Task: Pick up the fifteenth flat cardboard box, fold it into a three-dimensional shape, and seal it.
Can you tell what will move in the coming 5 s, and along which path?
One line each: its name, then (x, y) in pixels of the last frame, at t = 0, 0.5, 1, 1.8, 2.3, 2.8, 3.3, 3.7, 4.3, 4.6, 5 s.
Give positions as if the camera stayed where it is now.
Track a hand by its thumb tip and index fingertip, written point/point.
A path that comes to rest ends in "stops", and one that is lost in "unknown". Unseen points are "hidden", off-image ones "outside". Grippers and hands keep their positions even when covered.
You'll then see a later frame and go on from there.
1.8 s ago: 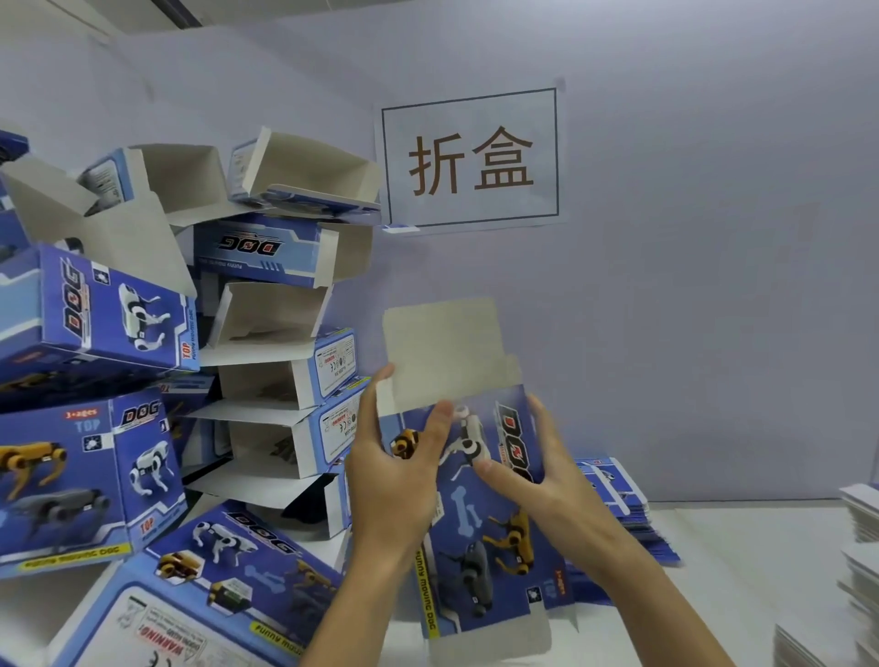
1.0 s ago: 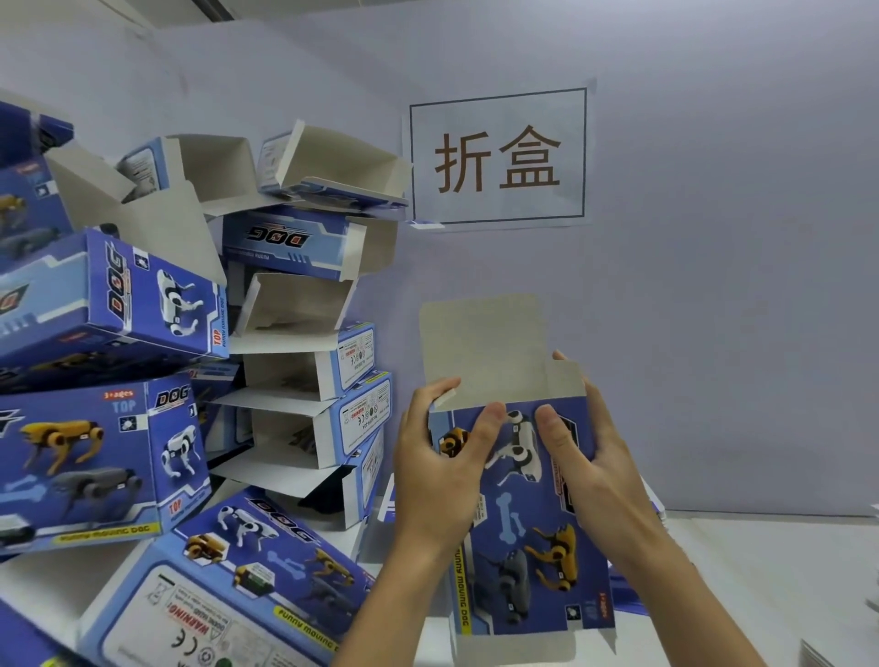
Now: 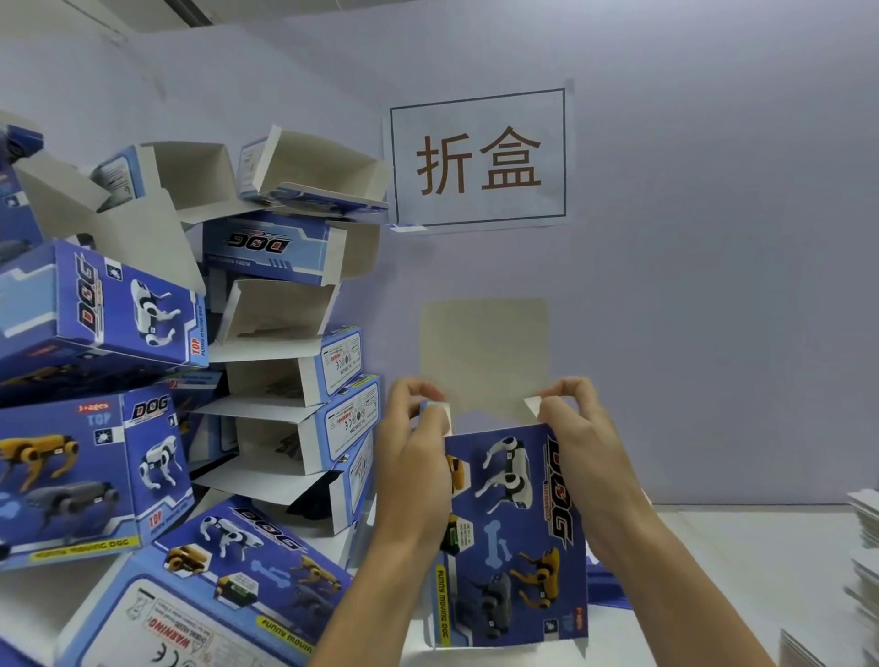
blue robot dog cardboard box: (508, 523) (501, 523) (494, 523) (471, 521) (580, 460) (533, 562) (540, 590) (533, 590) (521, 555) (521, 533) (502, 492)
left hand: (442, 405)/(452, 395) (429, 402)/(429, 350) (411, 407)/(453, 387) (368, 398)/(386, 377) (431, 412)/(449, 389) (417, 453)/(429, 427) (472, 465)/(468, 451) (466, 471)/(473, 453) (392, 444)/(382, 430) (375, 421)/(369, 413) (485, 401)/(428, 330)
right hand: (535, 405)/(532, 402) (527, 406)/(523, 365) (549, 402)/(520, 406) (519, 430)/(501, 366) (696, 381)/(650, 416) (584, 409)/(533, 431) (504, 466)/(504, 459) (492, 477)/(491, 453) (507, 424)/(469, 447) (522, 423)/(505, 420) (546, 419)/(544, 356)

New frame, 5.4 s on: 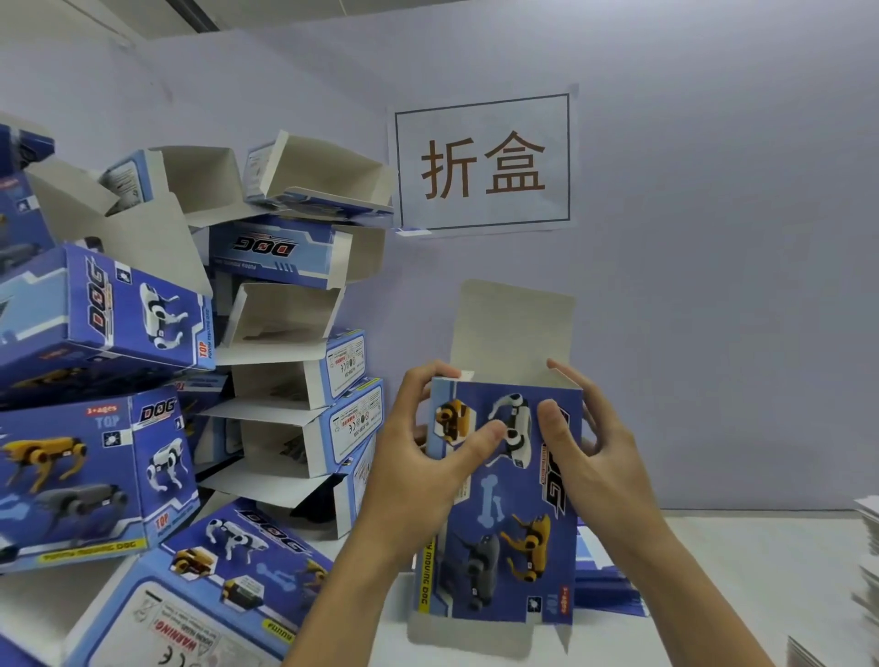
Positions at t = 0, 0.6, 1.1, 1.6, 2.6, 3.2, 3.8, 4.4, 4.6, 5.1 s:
blue robot dog cardboard box: (501, 495) (493, 513) (484, 516) (489, 511) (489, 515) (502, 515) (499, 510) stops
left hand: (504, 427)/(468, 377) (440, 398)/(438, 415) (421, 407)/(417, 352) (433, 396)/(444, 409) (470, 415)/(468, 409) (498, 418)/(496, 418) (447, 429)/(480, 429) (461, 415)/(472, 419) (510, 453)/(497, 425) (505, 469)/(501, 415)
right hand: (546, 413)/(545, 362) (545, 395)/(514, 408) (531, 420)/(522, 391) (546, 421)/(503, 418) (524, 439)/(515, 420) (548, 443)/(534, 426) (541, 448)/(522, 428) (532, 426)/(528, 403) (540, 419)/(533, 405) (526, 425)/(525, 399)

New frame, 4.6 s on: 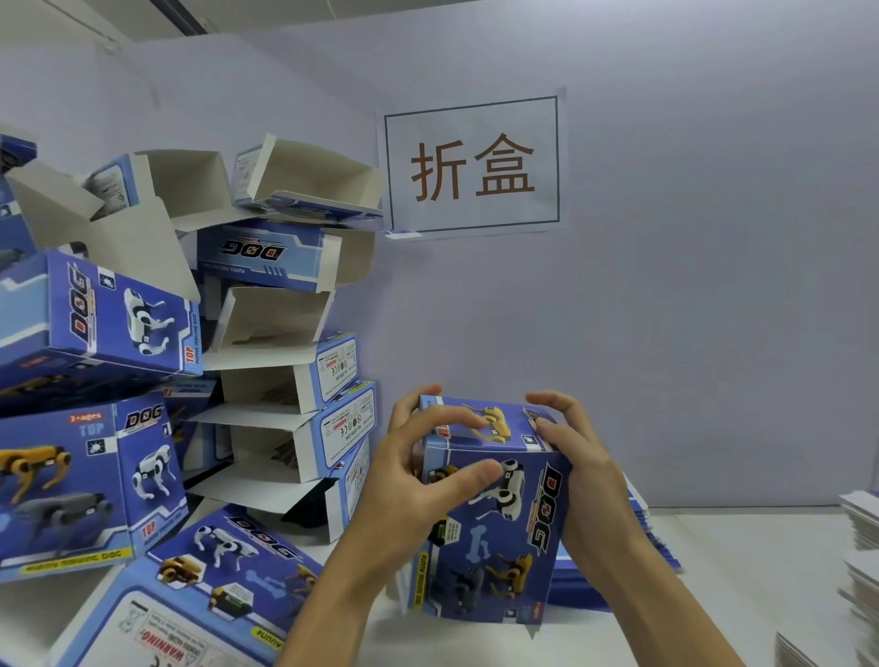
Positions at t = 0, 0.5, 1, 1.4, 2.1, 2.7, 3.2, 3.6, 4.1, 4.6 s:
blue robot dog cardboard box: (490, 512) (487, 511) (444, 452) (456, 416) (507, 461) (496, 567) (465, 573) (452, 580) (451, 575) (459, 576)
left hand: (498, 455)/(486, 427) (494, 471)/(489, 417) (398, 402)/(371, 373) (383, 403)/(353, 404) (454, 432)/(400, 413) (438, 468)/(458, 454) (395, 472)/(399, 467) (386, 452)/(379, 474) (387, 475)/(396, 482) (400, 469)/(414, 468)
right hand: (530, 420)/(522, 407) (515, 426)/(514, 401) (542, 430)/(512, 441) (464, 439)/(471, 507) (533, 454)/(558, 417) (513, 436)/(489, 454) (519, 469)/(522, 513) (509, 457)/(529, 507) (524, 485)/(521, 488) (533, 492)/(518, 442)

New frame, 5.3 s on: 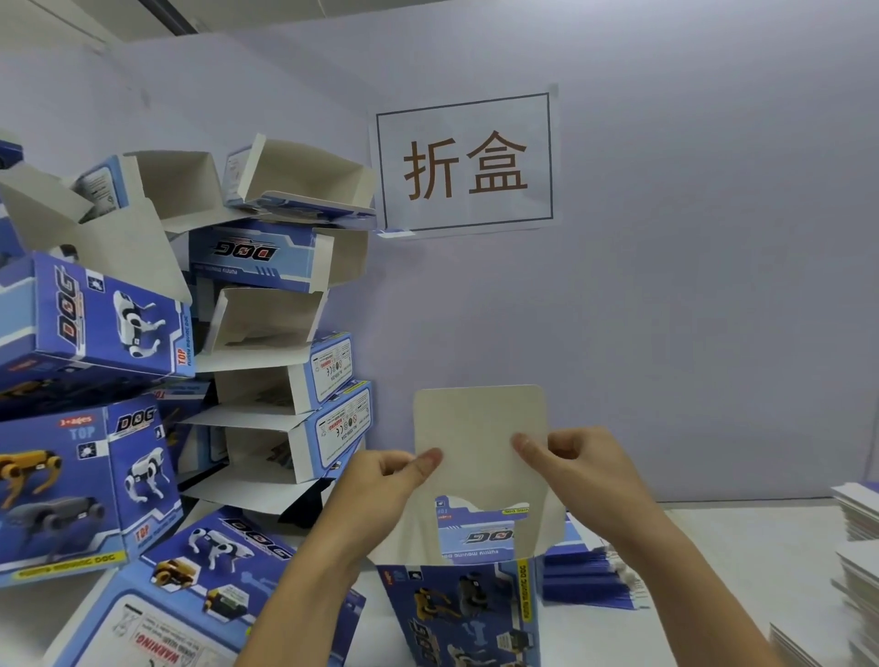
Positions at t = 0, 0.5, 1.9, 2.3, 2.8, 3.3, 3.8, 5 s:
blue robot dog cardboard box: (470, 571) (463, 575) (470, 580) (460, 568) (509, 510) (476, 439) (474, 468) (479, 453)
left hand: (440, 442)/(438, 479) (430, 467)/(433, 498) (437, 429)/(456, 423) (420, 415)/(399, 387) (444, 467)/(452, 415) (464, 523)/(436, 421) (445, 505)/(412, 419) (463, 534)/(428, 443)
right hand: (512, 430)/(518, 472) (507, 456)/(517, 484) (513, 414)/(503, 415) (498, 474)/(512, 440) (568, 435)/(563, 454) (587, 397)/(549, 385) (532, 456)/(504, 450) (549, 535)/(517, 413)

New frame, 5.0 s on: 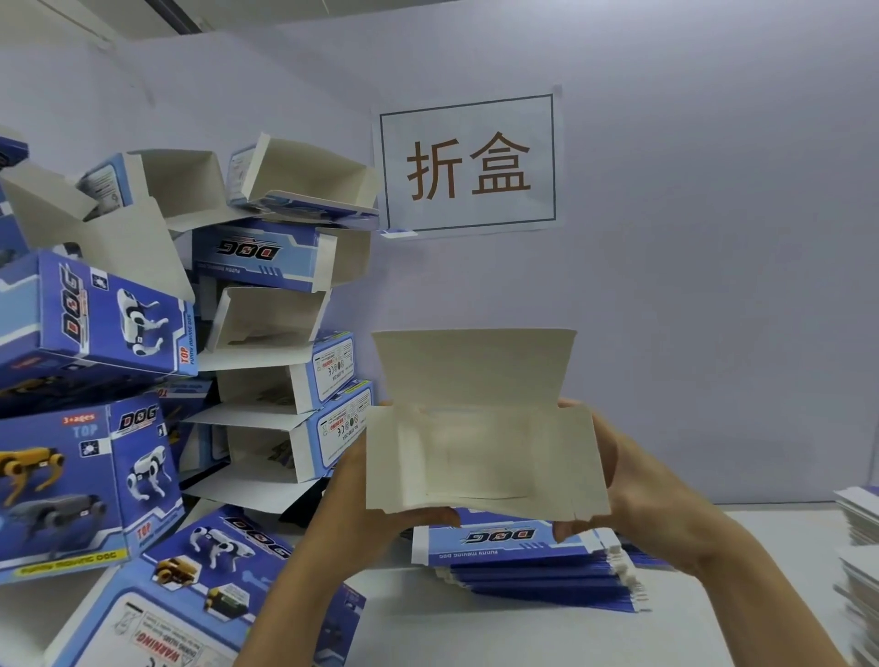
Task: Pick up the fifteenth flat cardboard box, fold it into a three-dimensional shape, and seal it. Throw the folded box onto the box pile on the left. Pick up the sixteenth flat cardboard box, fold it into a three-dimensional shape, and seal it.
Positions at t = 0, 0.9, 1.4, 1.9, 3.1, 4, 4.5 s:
blue robot dog cardboard box: (481, 454) (518, 381) (320, 7) hidden hidden hidden hidden
blue robot dog cardboard box: (508, 531) (508, 531) (508, 531) (508, 531) (500, 493) (455, 461) (475, 458)
left hand: (464, 535)/(430, 443) (420, 412)/(432, 396) (346, 77)/(380, 132) (449, 405)/(448, 386) (495, 543)/(491, 513) (430, 436)/(418, 418) (449, 425)/(450, 431)
right hand: (551, 537)/(519, 414) (610, 438)/(559, 441) unknown

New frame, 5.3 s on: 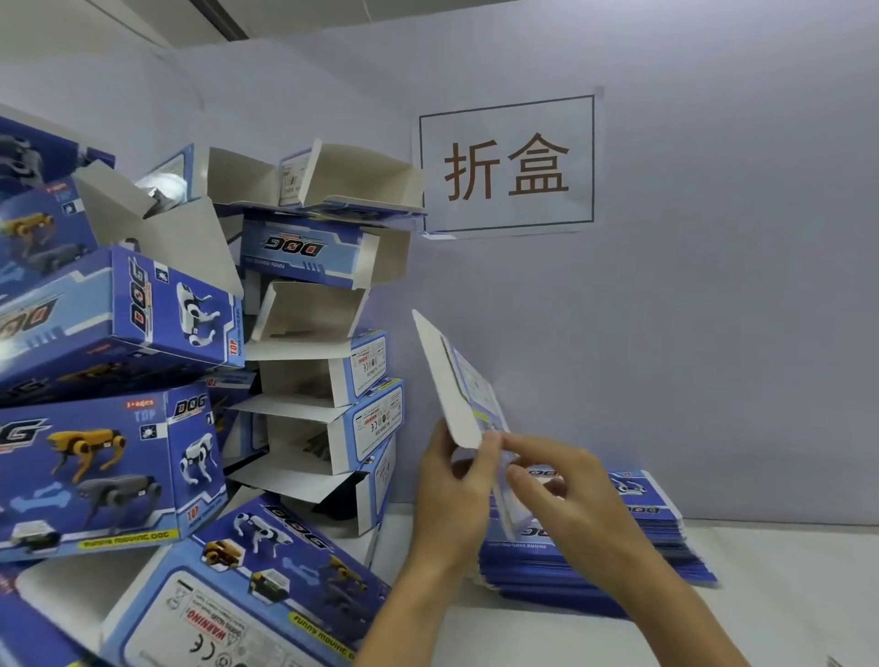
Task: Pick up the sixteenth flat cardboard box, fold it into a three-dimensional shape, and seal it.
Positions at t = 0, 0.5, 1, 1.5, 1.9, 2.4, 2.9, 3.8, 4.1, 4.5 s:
blue robot dog cardboard box: (474, 419) (540, 442) (524, 447) (501, 440) (525, 442) (540, 441) (519, 467) (521, 444) (470, 449) (471, 466)
left hand: (494, 426)/(486, 400) (532, 456)/(537, 417) (501, 445)/(502, 437) (457, 431)/(466, 418) (496, 443)/(519, 466) (516, 437)/(490, 429) (464, 450)/(496, 428) (527, 468)/(491, 391) (446, 411)/(463, 407) (396, 381)/(443, 405)
right hand: (496, 459)/(477, 432) (527, 443)/(554, 393) (542, 447)/(539, 407) (549, 458)/(537, 385) (534, 450)/(551, 399) (575, 452)/(549, 429) (567, 486)/(548, 383) (551, 443)/(521, 446) (523, 522)/(539, 378) (497, 481)/(515, 407)

